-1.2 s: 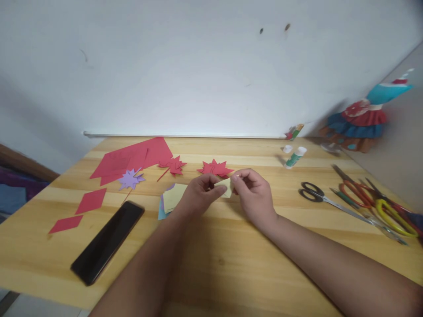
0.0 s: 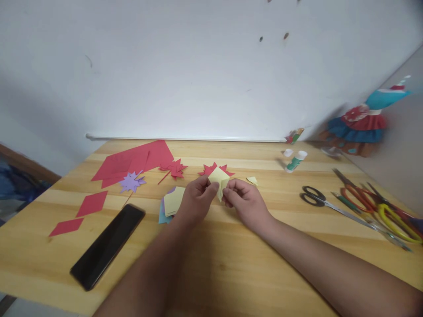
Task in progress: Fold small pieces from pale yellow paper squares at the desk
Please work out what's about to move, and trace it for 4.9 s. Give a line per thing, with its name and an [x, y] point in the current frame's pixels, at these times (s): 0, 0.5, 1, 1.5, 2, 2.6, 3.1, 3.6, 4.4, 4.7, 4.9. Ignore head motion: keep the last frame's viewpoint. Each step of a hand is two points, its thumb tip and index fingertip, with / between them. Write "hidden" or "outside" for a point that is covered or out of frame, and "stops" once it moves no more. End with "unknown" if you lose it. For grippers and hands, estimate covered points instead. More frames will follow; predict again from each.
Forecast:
pale yellow folded paper square: [219, 180] [225, 174] [230, 173] [229, 173] [228, 173] [229, 171] [231, 173] [227, 177] [224, 177] [228, 180] [227, 179]
left hand: [218, 184]/[213, 194] [225, 192]/[219, 198] [226, 189]/[221, 196] [224, 188]/[220, 195] [223, 188]/[218, 195] [225, 192]/[220, 197] [221, 194]/[221, 191] [222, 189]/[219, 196] stops
right hand: [221, 190]/[226, 197] [226, 184]/[231, 191] [229, 183]/[234, 190] [228, 184]/[234, 191] [227, 185]/[232, 192] [225, 185]/[232, 193] [226, 186]/[234, 196] [222, 193]/[232, 199] [221, 197]/[228, 202] [224, 200]/[229, 203] [225, 197]/[227, 203]

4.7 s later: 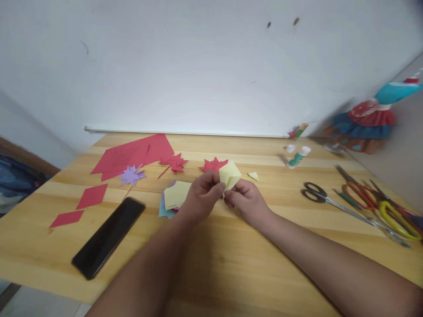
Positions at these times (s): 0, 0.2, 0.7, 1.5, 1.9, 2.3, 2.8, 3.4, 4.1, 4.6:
pale yellow folded paper square: [229, 174] [228, 173] [226, 171] [228, 172] [226, 174] [225, 177] [222, 184] [227, 178] [227, 186] [225, 183]
left hand: [226, 185]/[217, 191] [224, 183]/[216, 190] [221, 181]/[213, 188] [228, 181]/[216, 188] [221, 180]/[217, 188] [221, 182]/[214, 188] [218, 186]/[213, 190] [215, 187]/[215, 181] [220, 189]/[218, 189] [225, 193]/[223, 174]
right hand: [224, 194]/[229, 198] [225, 191]/[227, 197] [220, 192]/[229, 198] [225, 183]/[231, 196] [223, 184]/[228, 198] [233, 181]/[237, 177] [224, 192]/[225, 193] [230, 185]/[233, 189] [230, 189]/[235, 176] [228, 187]/[233, 173]

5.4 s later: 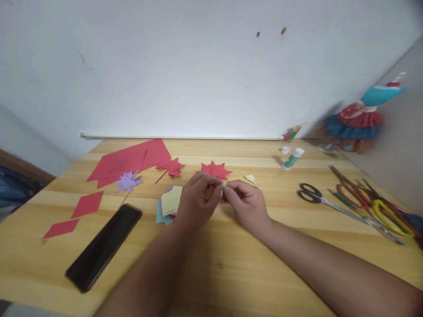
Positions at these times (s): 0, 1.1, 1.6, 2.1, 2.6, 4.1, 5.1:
left hand: [217, 185]/[219, 188] [219, 188]/[225, 186] [220, 193]/[231, 186] [220, 187]/[217, 186] [222, 185]/[215, 184] [221, 185]/[212, 193] [220, 183]/[217, 191]
right hand: [223, 188]/[221, 195] [223, 189]/[219, 194] [231, 180]/[229, 192] [230, 180]/[228, 190] [231, 180]/[226, 188] [235, 169]/[230, 174] [223, 181]/[228, 190]

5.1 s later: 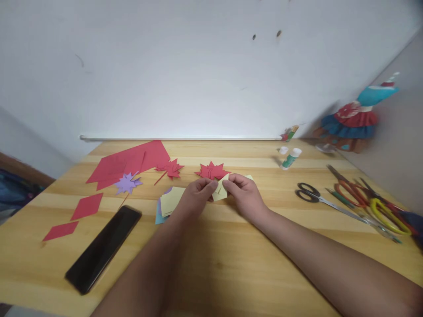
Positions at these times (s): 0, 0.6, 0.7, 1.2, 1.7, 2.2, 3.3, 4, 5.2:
left hand: [219, 183]/[216, 192] [217, 182]/[213, 192] [219, 184]/[214, 192] [220, 187]/[212, 196] [225, 195]/[214, 202] [223, 188]/[218, 198] [210, 194]/[226, 180] [203, 192]/[212, 193] [211, 186]/[216, 185]
right hand: [222, 181]/[227, 191] [219, 182]/[225, 194] [219, 182]/[225, 194] [218, 182]/[219, 191] [219, 183]/[222, 190] [223, 179]/[227, 186] [222, 177]/[224, 182] [217, 194]/[214, 192] [225, 184]/[230, 169]

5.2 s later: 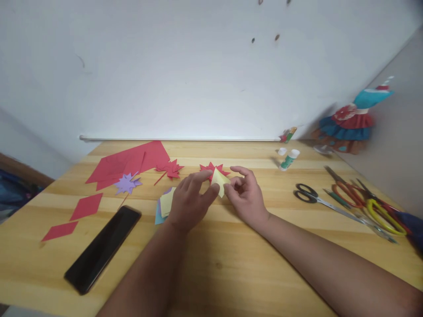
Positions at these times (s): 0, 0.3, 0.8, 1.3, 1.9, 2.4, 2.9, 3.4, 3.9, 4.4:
left hand: [210, 186]/[215, 185] [211, 186]/[214, 178] [209, 187]/[213, 179] [212, 189]/[217, 187] [215, 188]/[216, 189] [214, 187]/[213, 186] [217, 186]/[211, 175] [212, 186]/[218, 184] [209, 188]/[214, 188] [205, 192]/[209, 193]
right hand: [225, 184]/[229, 169] [229, 184]/[229, 174] [225, 187]/[220, 185] [225, 190]/[220, 188] [227, 189]/[223, 188] [226, 189]/[225, 186] [226, 189]/[224, 188] [225, 188]/[221, 186] [221, 188]/[218, 189] [218, 194]/[218, 195]

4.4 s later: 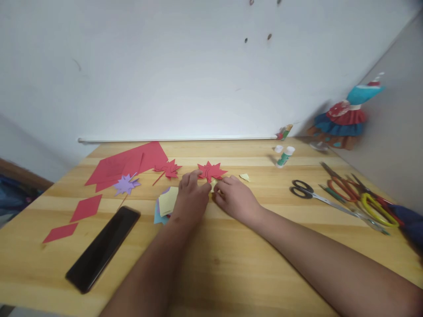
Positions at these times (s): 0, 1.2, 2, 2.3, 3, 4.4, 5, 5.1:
pale yellow folded paper square: [213, 186] [207, 205] [207, 207] [206, 209] [204, 207] [205, 207] [204, 209] [205, 210]
left hand: [203, 191]/[207, 192] [202, 214]/[204, 218] [203, 211]/[204, 214] [202, 214]/[204, 206] [199, 220]/[205, 220] [205, 229]/[205, 226] [196, 215]/[199, 217] [200, 215]/[201, 218]
right hand: [216, 193]/[216, 194] [217, 217]/[214, 220] [214, 214]/[208, 210] [214, 214]/[207, 208] [214, 215]/[215, 219] [212, 204]/[214, 200] [215, 206]/[211, 208] [214, 207]/[211, 208]

